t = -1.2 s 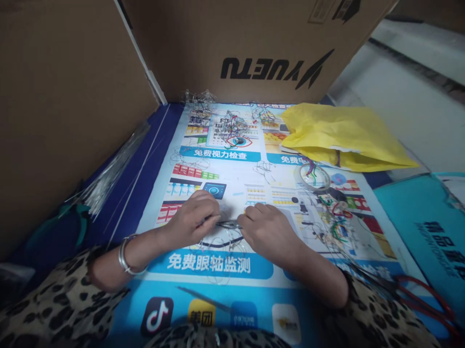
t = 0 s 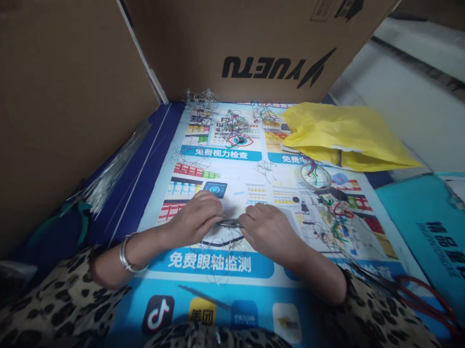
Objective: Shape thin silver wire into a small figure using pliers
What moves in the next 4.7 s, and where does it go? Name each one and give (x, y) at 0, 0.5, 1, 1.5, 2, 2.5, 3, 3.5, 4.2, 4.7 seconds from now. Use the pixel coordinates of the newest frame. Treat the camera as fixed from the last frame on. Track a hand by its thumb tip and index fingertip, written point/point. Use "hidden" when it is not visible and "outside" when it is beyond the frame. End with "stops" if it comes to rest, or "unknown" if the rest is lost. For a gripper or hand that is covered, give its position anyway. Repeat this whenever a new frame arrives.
yellow-handled needle-nose pliers: (239, 224) (240, 224) (239, 224) (239, 224) (239, 225) (239, 223) (262, 221) (256, 224) (261, 224) (260, 227)
small thin silver wire figure: (220, 221) (220, 222) (220, 221) (221, 221) (222, 221) (226, 222) (221, 213) (221, 209) (221, 211) (224, 219)
left hand: (220, 219)/(222, 221) (221, 219)/(219, 223) (220, 219)/(221, 222) (220, 221)/(223, 222) (220, 221)/(222, 224) (222, 225)/(225, 228) (217, 213)/(221, 215) (215, 209)/(217, 210) (217, 211)/(219, 214) (225, 220)/(228, 223)
right hand: (243, 224)/(247, 228) (243, 225)/(247, 228) (243, 225)/(247, 228) (244, 225)/(247, 228) (244, 225)/(247, 228) (242, 223)/(245, 226) (254, 224)/(256, 220) (250, 230)/(246, 216) (255, 227)/(249, 220) (253, 230)/(248, 224)

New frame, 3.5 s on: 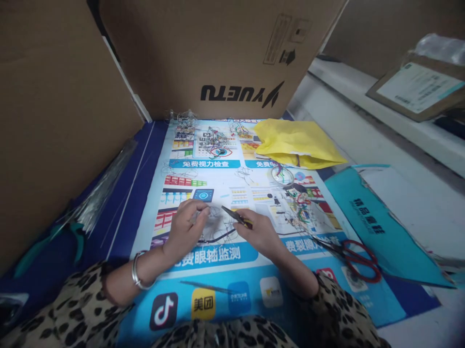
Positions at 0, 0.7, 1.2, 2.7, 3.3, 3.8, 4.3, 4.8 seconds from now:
small thin silver wire figure: (211, 210) (212, 212) (215, 217) stops
left hand: (207, 210)/(209, 211) (208, 211)/(210, 214) (216, 218)/(218, 220) (217, 224)/(220, 224) (216, 221)/(221, 219) (215, 222)/(220, 221) stops
right hand: (236, 224)/(233, 214) (240, 221)/(235, 217) (239, 224)/(234, 220) (241, 220)/(238, 214) (244, 222)/(241, 219) stops

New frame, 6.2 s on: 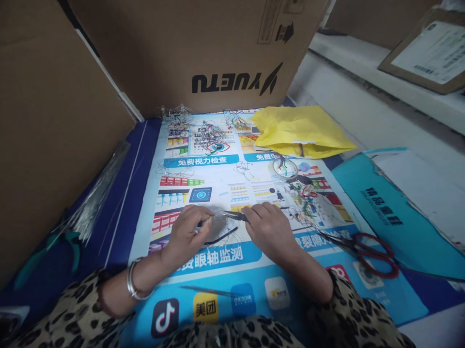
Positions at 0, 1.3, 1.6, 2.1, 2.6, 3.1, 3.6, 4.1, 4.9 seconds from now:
yellow-handled needle-nose pliers: (243, 217) (232, 220) (230, 221) (230, 222) (230, 222) (232, 223) (235, 223) (232, 224) (237, 219)
left hand: (210, 220)/(212, 223) (208, 214)/(209, 219) (207, 214)/(209, 219) (207, 216)/(210, 218) (206, 217)/(209, 219) (206, 218)/(209, 221) (206, 218)/(209, 221) (206, 218)/(209, 221) (202, 216)/(205, 221)
right hand: (247, 219)/(244, 214) (243, 224)/(239, 223) (240, 225)/(236, 224) (240, 225)/(237, 224) (241, 226)/(238, 226) (244, 225)/(239, 226) (246, 226)/(240, 224) (243, 227)/(238, 227) (248, 225)/(242, 227)

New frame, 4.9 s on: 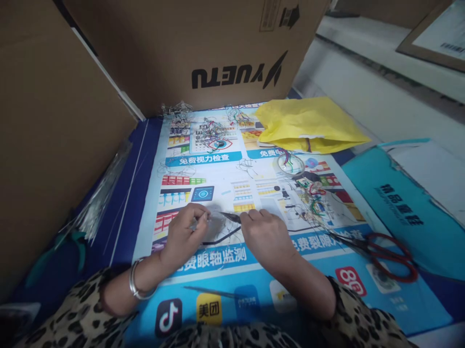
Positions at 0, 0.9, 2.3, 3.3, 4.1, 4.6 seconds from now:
yellow-handled needle-nose pliers: (240, 218) (232, 226) (231, 225) (225, 221) (229, 221) (235, 223)
right hand: (251, 224)/(246, 226) (244, 229)/(239, 230) (244, 229)/(240, 229) (235, 227)/(233, 223) (240, 225)/(237, 224) (245, 224)/(240, 222)

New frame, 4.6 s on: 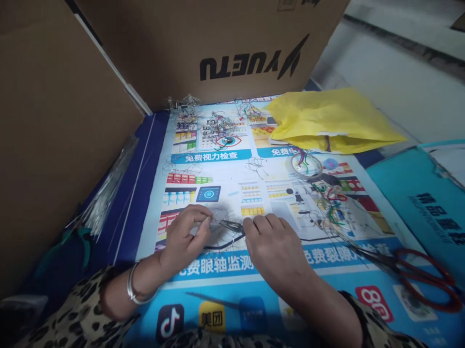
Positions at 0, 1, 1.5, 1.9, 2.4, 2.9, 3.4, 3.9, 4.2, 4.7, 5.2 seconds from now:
yellow-handled needle-nose pliers: (242, 228) (244, 230) (243, 230) (241, 230) (240, 229) (233, 225) (232, 224) (231, 224) (232, 223) (235, 225) (236, 223)
left hand: (207, 220)/(210, 224) (198, 226)/(206, 225) (202, 227)/(210, 225) (204, 226)/(211, 226) (207, 222)/(212, 224) (210, 222)/(213, 225) (210, 223)/(212, 226) (209, 222)/(213, 226) (210, 221)/(215, 226) stops
right hand: (253, 230)/(247, 227) (254, 234)/(245, 226) (253, 235)/(245, 227) (251, 237)/(243, 226) (252, 235)/(243, 225) (243, 231)/(240, 224) (242, 230)/(239, 223) (243, 227)/(237, 222) (245, 226)/(240, 226) (246, 229)/(242, 229) (245, 228)/(243, 228)

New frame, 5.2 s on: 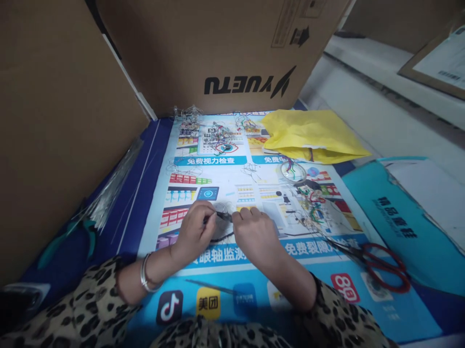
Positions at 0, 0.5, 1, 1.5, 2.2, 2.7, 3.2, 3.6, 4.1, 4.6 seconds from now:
yellow-handled needle-nose pliers: (232, 217) (247, 212) (254, 201) (257, 198) stops
small thin silver wire figure: (217, 214) (214, 206) (213, 203) (217, 204) (222, 209) stops
left hand: (212, 214)/(215, 218) (208, 206)/(210, 211) (206, 203)/(208, 208) (207, 209)/(211, 209) (209, 215)/(214, 213) (211, 218)/(216, 216) (212, 217)/(217, 216) stops
right hand: (240, 224)/(238, 224) (244, 215)/(247, 209) (253, 203)/(253, 196) (246, 208)/(240, 206) (244, 211)/(238, 205) (244, 214)/(238, 205) (244, 214)/(237, 207) (243, 214)/(235, 209) (243, 215)/(234, 211) (242, 215)/(232, 213)

